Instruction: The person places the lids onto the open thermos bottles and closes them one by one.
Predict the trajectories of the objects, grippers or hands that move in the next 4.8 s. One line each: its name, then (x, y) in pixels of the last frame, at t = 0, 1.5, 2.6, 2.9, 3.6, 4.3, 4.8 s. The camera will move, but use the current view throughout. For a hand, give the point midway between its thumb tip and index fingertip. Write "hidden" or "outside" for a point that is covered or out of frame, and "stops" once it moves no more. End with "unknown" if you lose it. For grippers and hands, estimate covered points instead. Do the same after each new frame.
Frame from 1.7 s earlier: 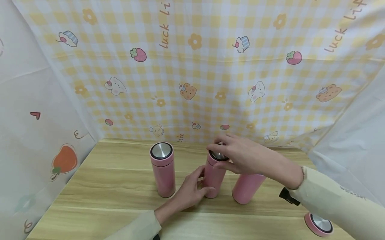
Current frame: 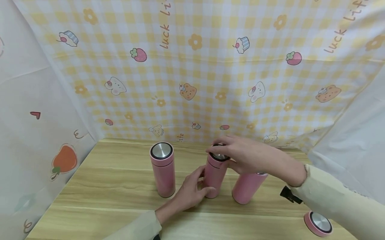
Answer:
left hand: (212, 177) (210, 177) (220, 215) (235, 205) (245, 188) (248, 180) (248, 180)
right hand: (214, 159) (211, 158) (295, 167) (300, 188) (307, 219) (311, 225) (310, 219)

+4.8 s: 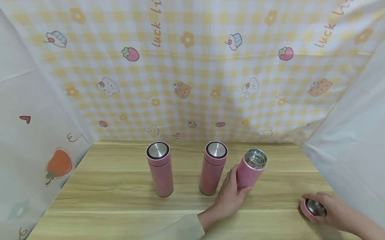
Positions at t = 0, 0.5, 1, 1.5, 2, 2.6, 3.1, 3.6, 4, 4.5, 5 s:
pink thermos lid with steel top: (313, 209) (309, 190) (302, 176) (294, 165) (280, 156) (263, 155) (259, 154) (256, 157) stops
right hand: (306, 210) (303, 193) (295, 180) (284, 168) (272, 159) (259, 157) (252, 156) (249, 159) stops

